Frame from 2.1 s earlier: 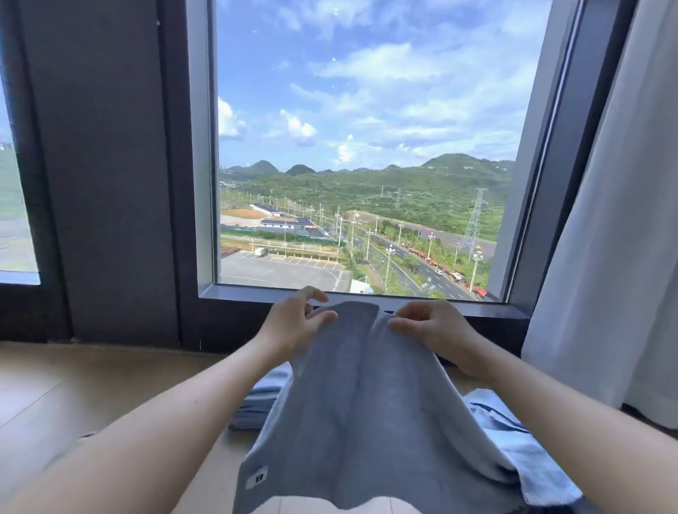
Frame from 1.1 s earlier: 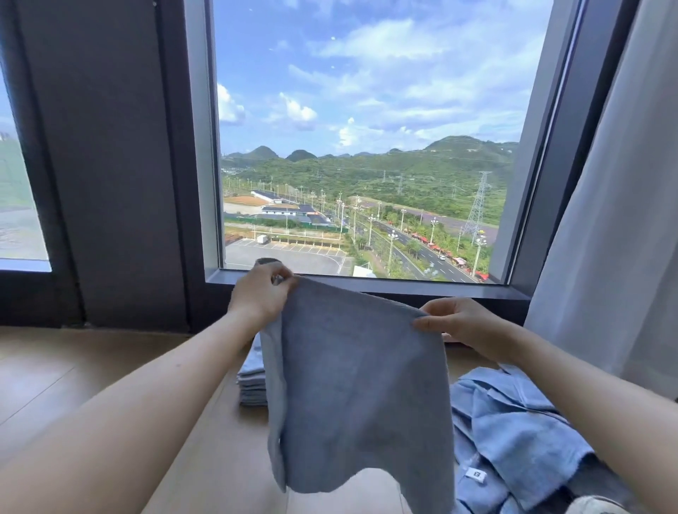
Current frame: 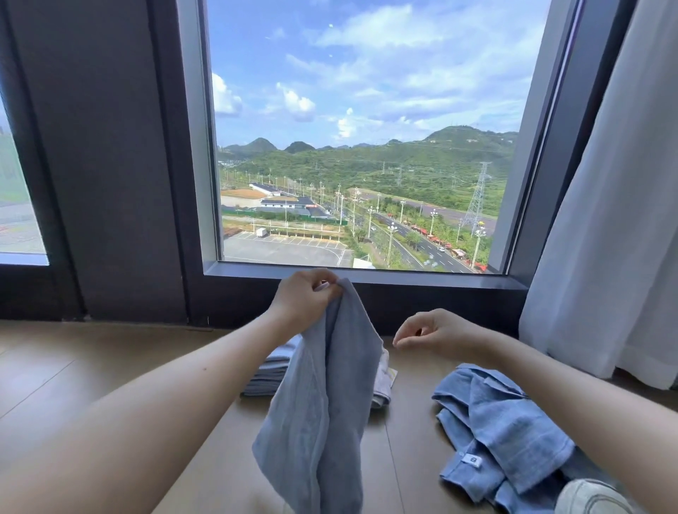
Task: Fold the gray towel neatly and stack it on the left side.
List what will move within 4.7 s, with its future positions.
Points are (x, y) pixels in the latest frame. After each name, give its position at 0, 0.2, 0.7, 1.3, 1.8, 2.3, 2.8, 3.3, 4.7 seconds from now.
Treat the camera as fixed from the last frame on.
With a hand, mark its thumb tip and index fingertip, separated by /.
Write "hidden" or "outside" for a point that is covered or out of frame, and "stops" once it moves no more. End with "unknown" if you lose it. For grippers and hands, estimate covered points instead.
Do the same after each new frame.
gray-blue towel: (323, 403) (306, 404) (362, 391) (359, 420) (350, 393) (344, 417) (344, 426) (349, 432) (364, 404)
left hand: (343, 281)/(346, 284) (346, 283)/(351, 289) (315, 262)/(316, 268) (380, 314)/(377, 313) (329, 279)/(330, 286) (363, 300)/(356, 301) (359, 299)/(353, 295) (356, 296)/(348, 283) (332, 271)/(328, 272)
right hand: (395, 345)/(390, 346) (365, 320)/(364, 299) (388, 321)/(389, 329) (378, 305)/(374, 307) (407, 339)/(408, 344) (383, 306)/(384, 313) (369, 307)/(367, 300) (365, 311)/(369, 315) (423, 331)/(428, 344)

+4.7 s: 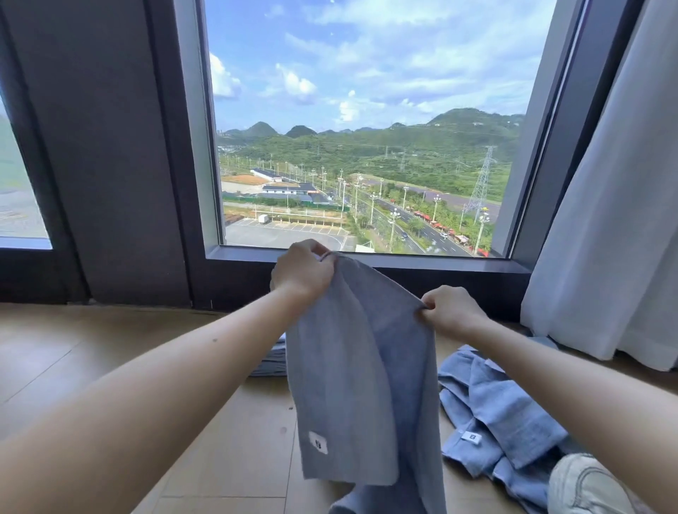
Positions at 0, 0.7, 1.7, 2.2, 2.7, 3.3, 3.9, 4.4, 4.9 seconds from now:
gray-blue towel: (366, 382) (373, 382) (353, 384) (331, 388) (331, 400) (349, 412) (363, 400) (359, 399) (346, 396)
left hand: (333, 251)/(329, 252) (324, 240)/(326, 237) (346, 260)/(344, 262) (374, 295)/(374, 293) (343, 289)/(344, 293) (361, 298)/(363, 286) (365, 273)/(371, 272) (362, 274)/(365, 263) (337, 273)/(342, 264)
right hand: (425, 311)/(430, 323) (427, 308)/(423, 316) (430, 304)/(424, 310) (373, 283)/(369, 284) (384, 300)/(381, 297) (374, 292)/(378, 295) (373, 270)/(379, 281) (371, 279)/(377, 286) (364, 315)/(376, 317)

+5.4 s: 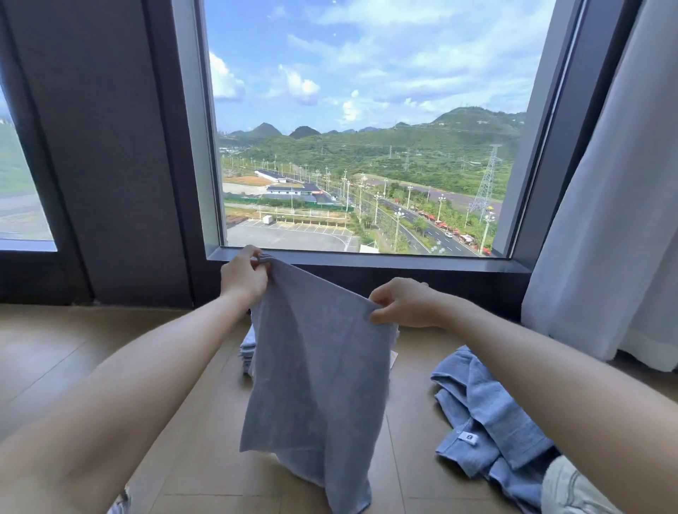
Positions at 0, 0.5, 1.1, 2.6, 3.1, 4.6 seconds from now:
gray-blue towel: (321, 371) (334, 357) (340, 351) (350, 345) (340, 360) (347, 371)
left hand: (265, 263)/(266, 257) (264, 258)/(267, 252) (247, 269)/(245, 263) (243, 275)/(257, 275) (240, 275)/(258, 282) (272, 281)/(276, 288)
right hand: (371, 316)/(381, 323) (414, 323)/(416, 325) (453, 285)/(452, 301) (457, 276)/(459, 287) (435, 286)/(458, 296) (422, 278)/(418, 283)

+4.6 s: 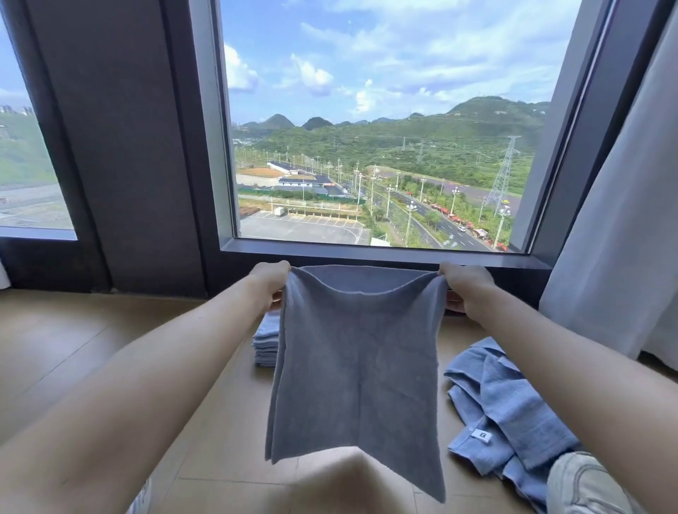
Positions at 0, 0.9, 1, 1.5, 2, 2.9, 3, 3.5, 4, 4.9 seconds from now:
gray-blue towel: (360, 366) (339, 393) (336, 399) (350, 376) (353, 374) (338, 357) (337, 357) (335, 365) (352, 339) (369, 376)
left hand: (286, 273)/(290, 280) (275, 282)/(273, 285) (291, 276)/(286, 283) (361, 278)/(354, 286) (363, 294)/(362, 282) (330, 273)/(342, 266) (328, 274)/(341, 266) (301, 275)/(312, 277) (301, 257)/(311, 257) (363, 277)/(367, 281)
right hand: (439, 273)/(435, 279) (432, 301)/(435, 302) (419, 301)/(423, 302) (367, 284)/(364, 293) (382, 252)/(357, 292) (397, 328)/(389, 329) (397, 334)/(394, 336) (397, 306)/(403, 309) (400, 273)/(404, 259) (377, 326)/(372, 318)

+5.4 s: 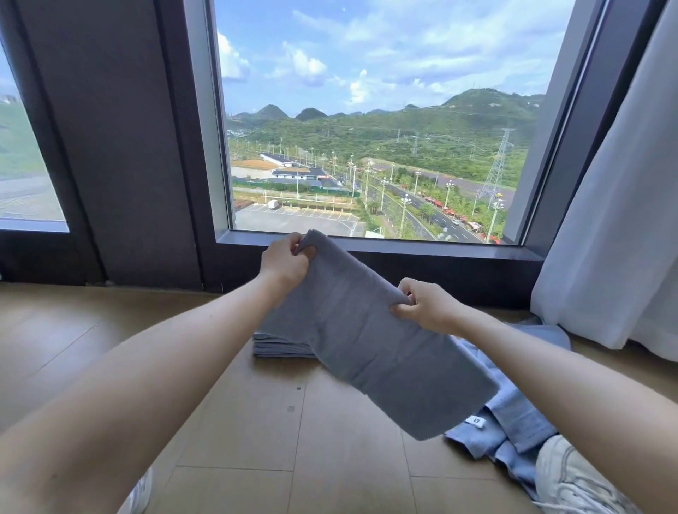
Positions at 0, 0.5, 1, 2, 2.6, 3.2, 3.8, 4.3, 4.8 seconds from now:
gray-blue towel: (371, 337) (345, 321) (334, 312) (355, 328) (365, 337) (363, 337) (372, 337) (358, 321) (340, 286)
left hand: (311, 245)/(314, 252) (265, 240)/(267, 240) (241, 247)/(249, 255) (339, 272)/(340, 278) (365, 272)/(367, 278) (361, 265)/(365, 272) (392, 275)/(383, 270) (333, 248)/(345, 246) (268, 225)/(279, 256)
right hand: (391, 307)/(401, 307) (420, 317)/(416, 317) (422, 291)/(430, 303) (380, 283)/(380, 291) (380, 269)/(374, 292) (373, 270)/(372, 284) (372, 257)/(368, 278) (376, 279)/(392, 257) (353, 253)/(357, 259)

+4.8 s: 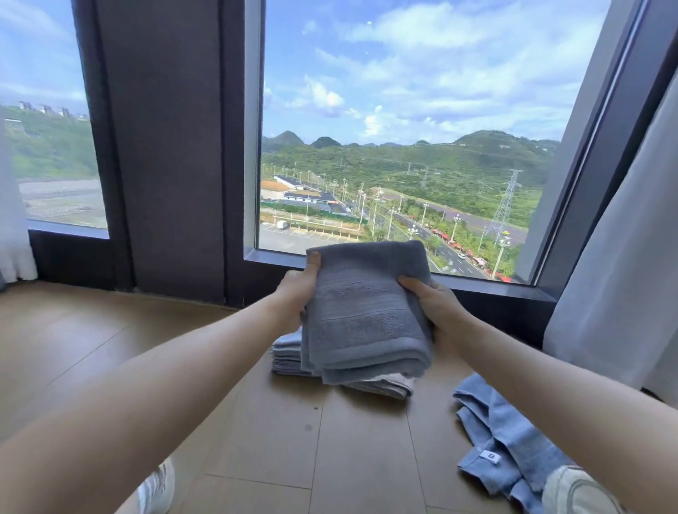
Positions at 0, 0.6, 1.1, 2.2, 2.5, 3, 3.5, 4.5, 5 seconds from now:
gray-blue towel: (367, 309) (332, 334) (323, 320) (314, 319) (309, 321) stops
gray-blue towel: (524, 435) (524, 435) (524, 435) (524, 435) (524, 435) (524, 435) (563, 407) (434, 346) (399, 355)
left hand: (319, 249)/(322, 278) (284, 300)/(273, 307) (300, 306)/(302, 287) (314, 311)/(321, 299) (403, 332)/(405, 316) (515, 400)/(511, 388) (468, 412)/(468, 406) (383, 275)/(384, 277) (335, 274)/(341, 283)
right hand: (393, 280)/(396, 286) (330, 305)/(372, 291) (343, 309)/(342, 290) (353, 329)/(351, 326) (421, 370)/(418, 362) (553, 428)/(552, 425) (505, 441)/(503, 425) (398, 247)/(386, 250) (395, 261)/(394, 268)

